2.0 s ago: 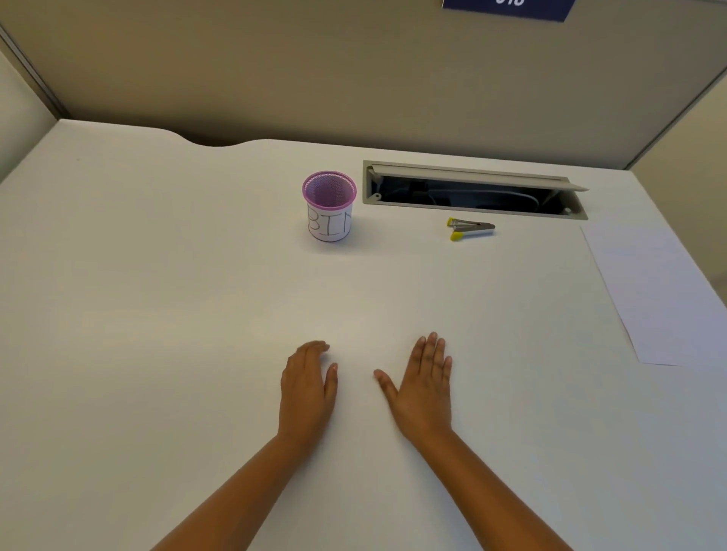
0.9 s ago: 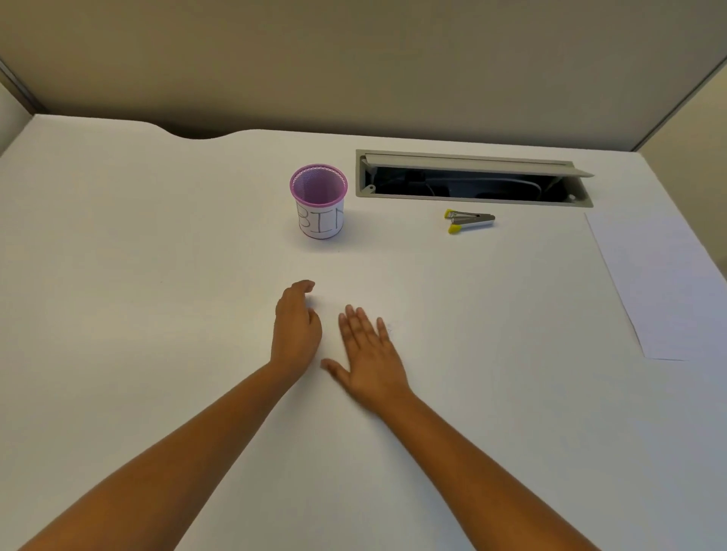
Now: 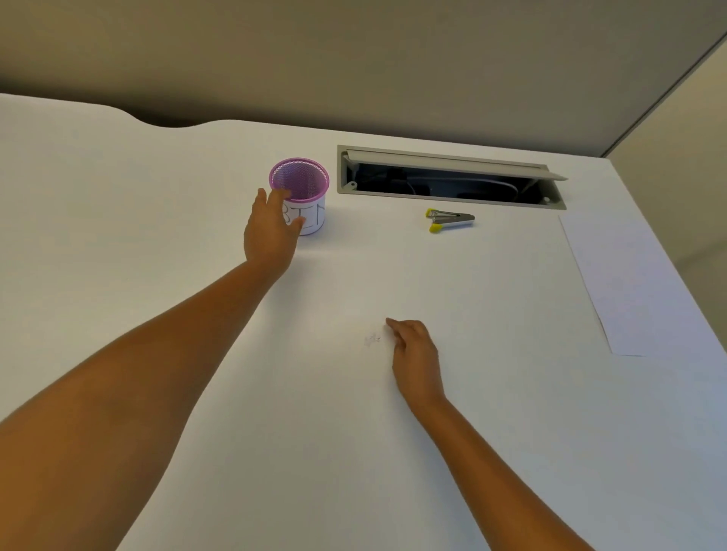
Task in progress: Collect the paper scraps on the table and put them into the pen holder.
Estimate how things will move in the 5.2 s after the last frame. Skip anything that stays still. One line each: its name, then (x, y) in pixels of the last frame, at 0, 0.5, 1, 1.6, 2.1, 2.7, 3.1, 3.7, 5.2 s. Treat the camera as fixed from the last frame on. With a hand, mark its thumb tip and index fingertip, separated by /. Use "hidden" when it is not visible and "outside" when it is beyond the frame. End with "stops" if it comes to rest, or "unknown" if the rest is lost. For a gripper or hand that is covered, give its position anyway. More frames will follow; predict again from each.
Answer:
purple pen holder with white BIN label: (301, 197) (289, 251) (278, 293) stops
tiny white paper scraps: (373, 340) hidden hidden (370, 336) (333, 323) (279, 305) stops
left hand: (303, 214)/(284, 190) (282, 268)/(273, 257) (265, 317)/(254, 291) (262, 394)/(241, 358) (261, 391)/(247, 366) (262, 390)/(250, 367) (264, 390)/(250, 369) (263, 392)/(257, 372) (266, 392)/(258, 372)
right hand: (401, 336)/(388, 319) (368, 342)/(378, 325) (376, 339)/(370, 340) (381, 334)/(388, 329) (333, 271)/(348, 263) (277, 270)/(282, 242) (351, 261)/(356, 250) (378, 342)/(377, 343) (373, 355)/(369, 356)

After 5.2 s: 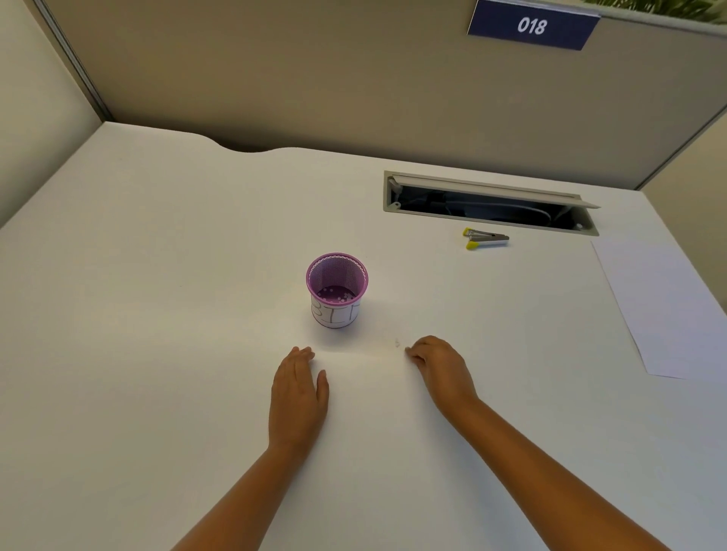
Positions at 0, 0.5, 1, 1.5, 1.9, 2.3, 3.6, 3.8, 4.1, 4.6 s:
right hand: (413, 351)/(408, 353) (419, 349)/(412, 346) (391, 265)/(387, 269) (340, 260)/(347, 265) (341, 259)/(343, 259) (366, 243)/(345, 242) (387, 379)/(428, 336) (371, 371)/(406, 326) (415, 364)/(424, 336) (391, 349)/(395, 340)

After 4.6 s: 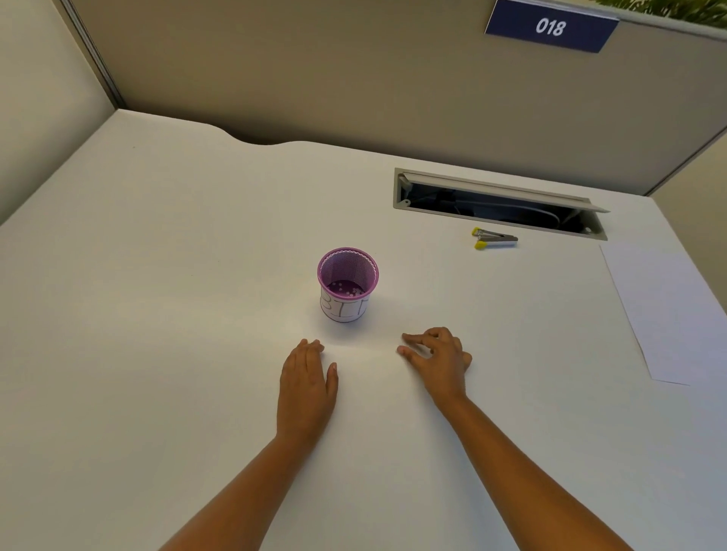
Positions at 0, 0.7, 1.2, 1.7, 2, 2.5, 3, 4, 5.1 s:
left hand: (330, 363)/(320, 353) (330, 363)/(319, 352) (329, 364)/(319, 353) (328, 367)/(318, 353) (330, 366)/(318, 352) (330, 363)/(320, 353) (329, 364)/(320, 353) (320, 368)/(317, 353) (314, 374)/(319, 356)
right hand: (399, 345)/(403, 336) (411, 339)/(409, 343) (418, 316)/(416, 321) (364, 258)/(363, 261) (352, 253)/(360, 264) (372, 259)/(368, 258) (424, 340)/(432, 324) (402, 373)/(414, 332) (490, 305)/(452, 283)

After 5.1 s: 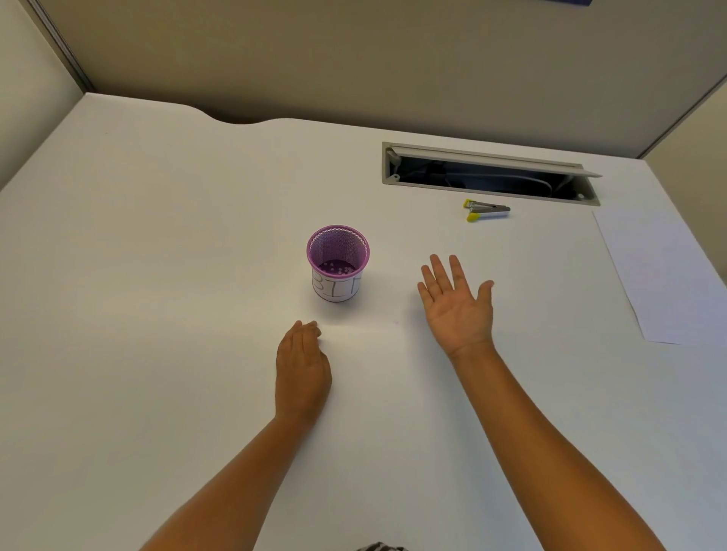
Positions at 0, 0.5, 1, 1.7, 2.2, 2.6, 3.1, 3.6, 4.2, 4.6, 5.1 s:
right hand: (482, 275)/(444, 255) (394, 367)/(434, 335) (369, 323)/(408, 296) (392, 316)/(397, 307) (394, 313)/(395, 313) (407, 260)/(406, 265) (341, 226)/(342, 230) (396, 262)/(396, 257) (382, 331)/(401, 303) (391, 323)/(396, 308) (393, 314)/(393, 314)

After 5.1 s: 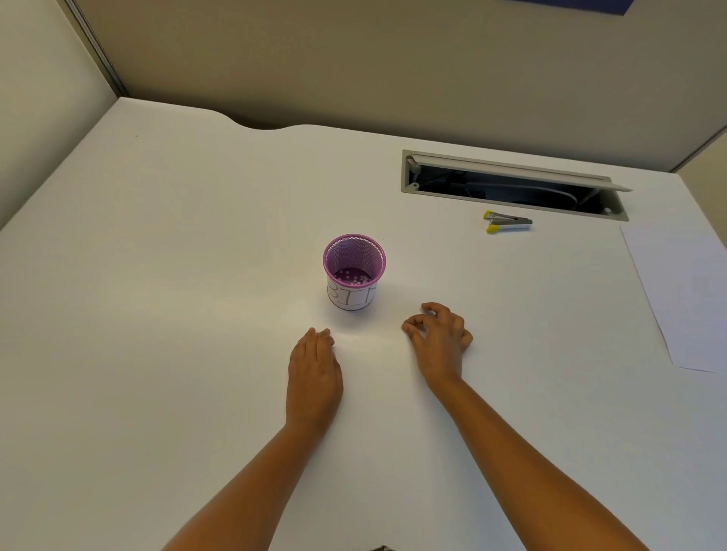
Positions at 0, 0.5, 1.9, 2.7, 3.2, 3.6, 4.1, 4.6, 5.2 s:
right hand: (407, 325)/(407, 326) (397, 260)/(396, 262) (414, 292)/(416, 283) (403, 340)/(412, 318) (402, 325)/(405, 325) (412, 317)/(409, 319) (358, 244)/(358, 248) (353, 252)/(358, 250) (388, 227)/(376, 242)

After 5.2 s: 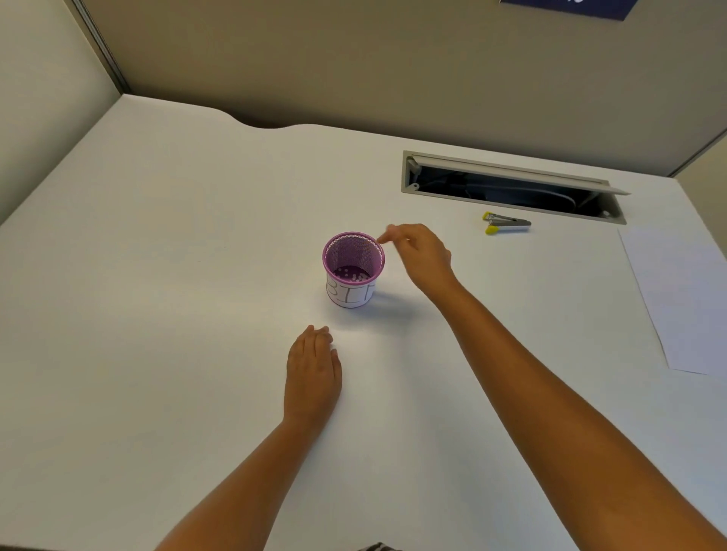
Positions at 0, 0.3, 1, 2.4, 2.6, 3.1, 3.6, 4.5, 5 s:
left hand: (328, 349)/(324, 340) (328, 349)/(325, 340) (328, 349)/(325, 340) (329, 347)/(325, 341) (328, 346)/(325, 341) (328, 349)/(326, 341) (328, 349)/(325, 340) (330, 350)/(326, 343) (321, 342)/(313, 307)
right hand: (388, 225)/(376, 240) (426, 315)/(421, 315) (400, 320)/(401, 319) (356, 239)/(356, 242) (409, 243)/(395, 249) (401, 324)/(401, 329) (401, 314)/(401, 319) (356, 250)/(358, 252) (408, 271)/(396, 252)

